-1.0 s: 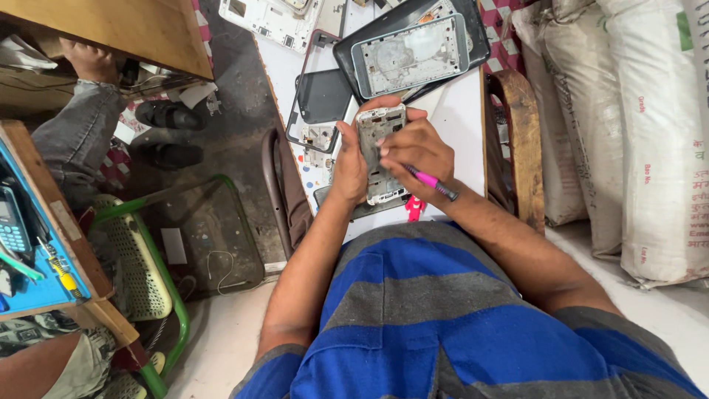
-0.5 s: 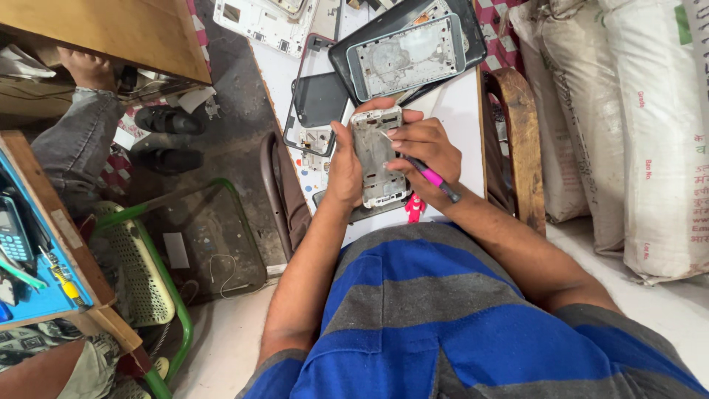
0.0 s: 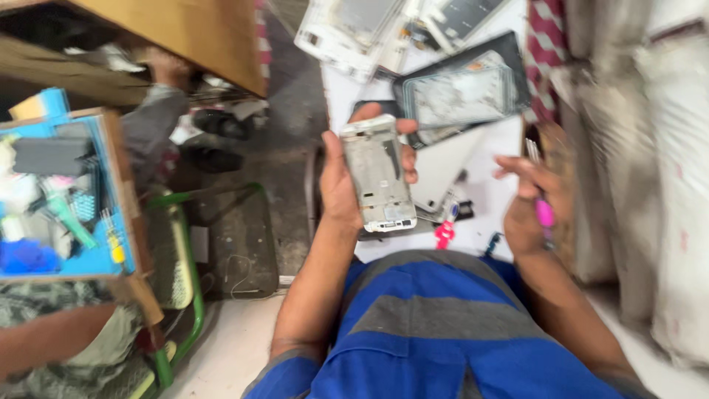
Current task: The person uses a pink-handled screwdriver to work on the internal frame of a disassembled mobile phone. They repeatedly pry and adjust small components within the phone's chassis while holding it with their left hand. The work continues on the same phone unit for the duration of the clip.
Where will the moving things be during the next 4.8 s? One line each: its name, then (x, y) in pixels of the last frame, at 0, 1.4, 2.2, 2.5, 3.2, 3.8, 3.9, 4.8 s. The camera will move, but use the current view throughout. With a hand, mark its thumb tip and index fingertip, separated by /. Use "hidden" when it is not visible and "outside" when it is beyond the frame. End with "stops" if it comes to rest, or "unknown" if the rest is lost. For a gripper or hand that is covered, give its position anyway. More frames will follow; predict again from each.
white-edged metal phone chassis: (378, 174) (343, 187) (434, 179) stops
pink-handled screwdriver: (543, 204) (545, 203) (454, 213) (460, 210) (460, 211) (460, 213) (463, 210) (464, 208)
left hand: (326, 134)/(373, 110) (295, 167)/(342, 127) (401, 155)/(449, 145) (404, 152)/(448, 146) (406, 147)/(450, 140) stops
right hand: (524, 192)/(523, 165) (501, 178)/(505, 165) (429, 191)/(435, 185) (436, 189)/(441, 183) (439, 193)/(440, 187) (436, 197)/(438, 191) (440, 192)/(442, 184) (441, 190)/(445, 183)

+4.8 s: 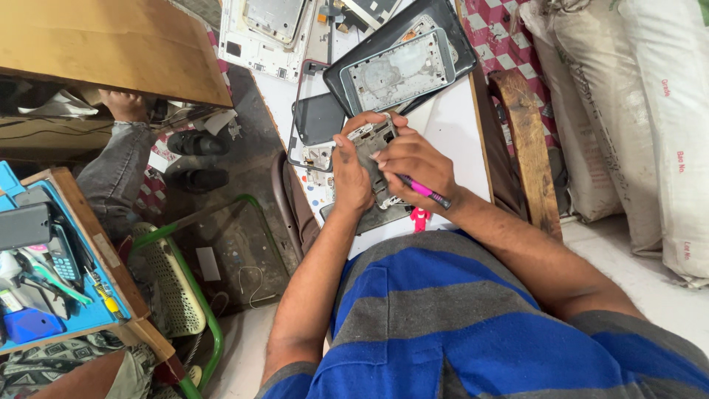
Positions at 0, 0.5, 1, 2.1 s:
white-edged metal phone chassis: (378, 162) (376, 160) (319, 174) (271, 158)
pink-handled screwdriver: (413, 184) (423, 183) (570, 130) (543, 38)
left hand: (334, 137)/(382, 119) (331, 138)/(380, 119) (250, 164)/(301, 128) (276, 152)/(260, 150)
right hand: (386, 171)/(385, 163) (391, 174)/(391, 168) (555, 115)/(554, 80) (522, 19)/(514, 26)

